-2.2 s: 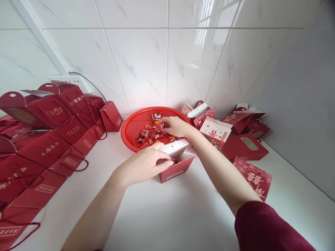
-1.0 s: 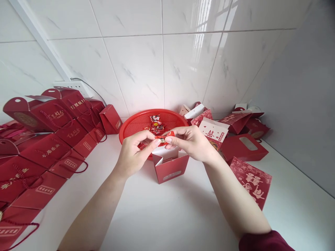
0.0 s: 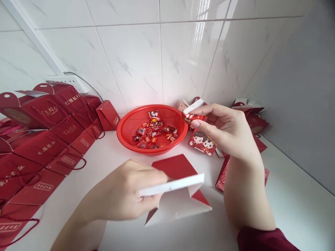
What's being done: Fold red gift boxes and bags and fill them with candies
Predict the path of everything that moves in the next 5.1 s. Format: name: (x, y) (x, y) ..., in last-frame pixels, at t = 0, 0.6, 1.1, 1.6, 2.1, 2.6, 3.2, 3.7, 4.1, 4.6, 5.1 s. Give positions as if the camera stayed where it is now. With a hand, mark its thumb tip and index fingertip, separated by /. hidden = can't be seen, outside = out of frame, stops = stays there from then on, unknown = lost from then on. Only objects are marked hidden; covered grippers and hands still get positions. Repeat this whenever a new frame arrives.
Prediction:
red gift box with window: (177, 190) (171, 189) (164, 172) (161, 169) (170, 182) (168, 176) stops
small red wrapped candy: (195, 119) (198, 120) (196, 131) hidden hidden hidden hidden hidden hidden hidden hidden
left hand: (155, 184)/(151, 196) (146, 187)/(152, 204) (144, 171)/(125, 186) (147, 167)/(143, 176) (156, 172)/(146, 182) (152, 131)/(155, 134) (141, 129)/(141, 132) (141, 129)/(141, 132) (140, 126)/(141, 127) (159, 136)/(157, 137) (160, 138)/(157, 139)
right hand: (193, 123)/(190, 116) (197, 126)/(199, 118) (203, 135)/(197, 124) (182, 161)/(162, 163) (210, 142)/(191, 144) (192, 125)/(185, 129) (167, 137)/(169, 134) (166, 135)/(167, 133) (159, 126)/(160, 122) (160, 132)/(159, 124) (161, 133)/(156, 119)

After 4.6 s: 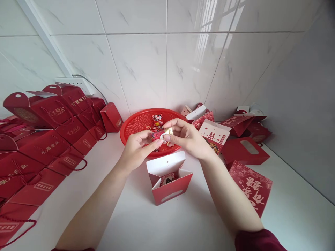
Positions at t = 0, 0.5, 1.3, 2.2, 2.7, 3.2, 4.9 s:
red gift box with window: (170, 181) (170, 181) (170, 181) (170, 181) (170, 181) (170, 181) (175, 195)
pink and gold wrapped candy: (161, 135) (161, 137) (181, 126) (158, 140) (158, 141) (159, 144) (192, 169)
left hand: (163, 141)/(161, 142) (164, 143)/(160, 144) (167, 152)/(167, 145) (160, 144)/(156, 150) (158, 146)/(157, 146) (158, 147)/(158, 148) (159, 180)/(174, 185)
right hand: (165, 137)/(164, 129) (166, 138)/(162, 124) (184, 131)/(189, 123) (159, 148)/(166, 148) (163, 146)/(161, 142) (163, 148)/(164, 149) (207, 168)/(197, 168)

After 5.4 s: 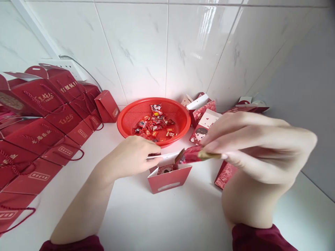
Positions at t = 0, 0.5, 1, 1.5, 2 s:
red gift box with window: (169, 174) (168, 173) (167, 157) stops
left hand: (160, 158)/(148, 166) (163, 153)/(148, 159) (160, 157)/(158, 145) (159, 147)/(149, 152) (157, 149)/(157, 154)
right hand: (217, 150)/(213, 156) (177, 155)/(166, 157) (181, 150)/(174, 130) (179, 145)/(175, 149) (175, 150)/(170, 150)

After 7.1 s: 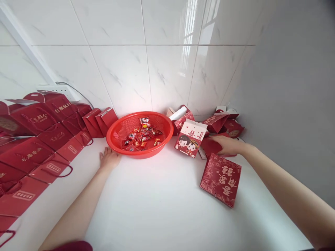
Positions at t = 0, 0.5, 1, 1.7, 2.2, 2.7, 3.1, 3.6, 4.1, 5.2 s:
red gift box with window: (215, 146) (232, 151) (222, 131) (157, 173) (158, 176) (160, 181) (160, 187) (160, 180) (159, 175) (162, 174)
left hand: (121, 151)/(117, 145) (120, 152)/(117, 145) (105, 143)/(102, 152) (143, 157)/(135, 168) (149, 163)/(147, 158) (155, 166)/(157, 170) (153, 175)/(146, 188) (151, 161)/(151, 166) (143, 164)/(158, 157) (144, 169)/(156, 167)
right hand: (218, 153)/(208, 140) (222, 154)/(219, 143) (209, 139)/(228, 104) (167, 163)/(161, 152) (168, 162)/(161, 164) (162, 167)/(157, 170) (162, 174)/(168, 182) (167, 163)/(158, 167) (171, 159)/(162, 158) (143, 121)/(144, 118)

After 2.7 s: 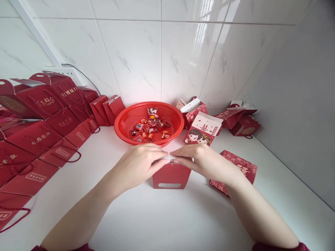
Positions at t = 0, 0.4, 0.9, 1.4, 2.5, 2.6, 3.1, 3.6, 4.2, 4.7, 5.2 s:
red gift box with window: (171, 174) (170, 180) (170, 172) (169, 167) (171, 166) (172, 166) (168, 166) stops
red LOVE snack packet: (152, 112) (152, 112) (152, 112) (152, 112) (149, 113) (150, 114) (152, 100) (163, 113) (163, 118) (164, 120) (169, 138)
left hand: (168, 159)/(169, 162) (165, 167)/(158, 180) (162, 153)/(162, 158) (154, 155)/(170, 149) (155, 160)/(167, 160) (155, 160)/(167, 160) (151, 134)/(152, 136) (159, 126)/(162, 124) (157, 130)/(159, 129) (157, 130)/(158, 131) (165, 151)/(155, 154)
right hand: (176, 160)/(170, 163) (176, 168)/(180, 176) (181, 156)/(170, 159) (184, 152)/(174, 151) (150, 110)/(151, 107) (150, 111)/(151, 108) (158, 99)/(161, 106) (175, 116)/(176, 121) (166, 130)/(167, 137) (166, 131)/(168, 138) (176, 149)/(169, 126)

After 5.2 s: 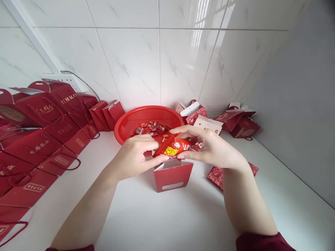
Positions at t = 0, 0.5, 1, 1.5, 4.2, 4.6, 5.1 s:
red gift box with window: (173, 175) (177, 175) (175, 175) (172, 173) (175, 168) (159, 166) (159, 167)
left hand: (168, 158)/(157, 162) (165, 172)/(176, 150) (167, 161)/(174, 157) (165, 164)/(164, 156) (159, 173)/(158, 166) (144, 161)/(145, 153) (134, 130)/(134, 128)
right hand: (180, 156)/(171, 133) (180, 153)/(172, 138) (177, 150)/(171, 135) (178, 156)/(168, 147) unknown

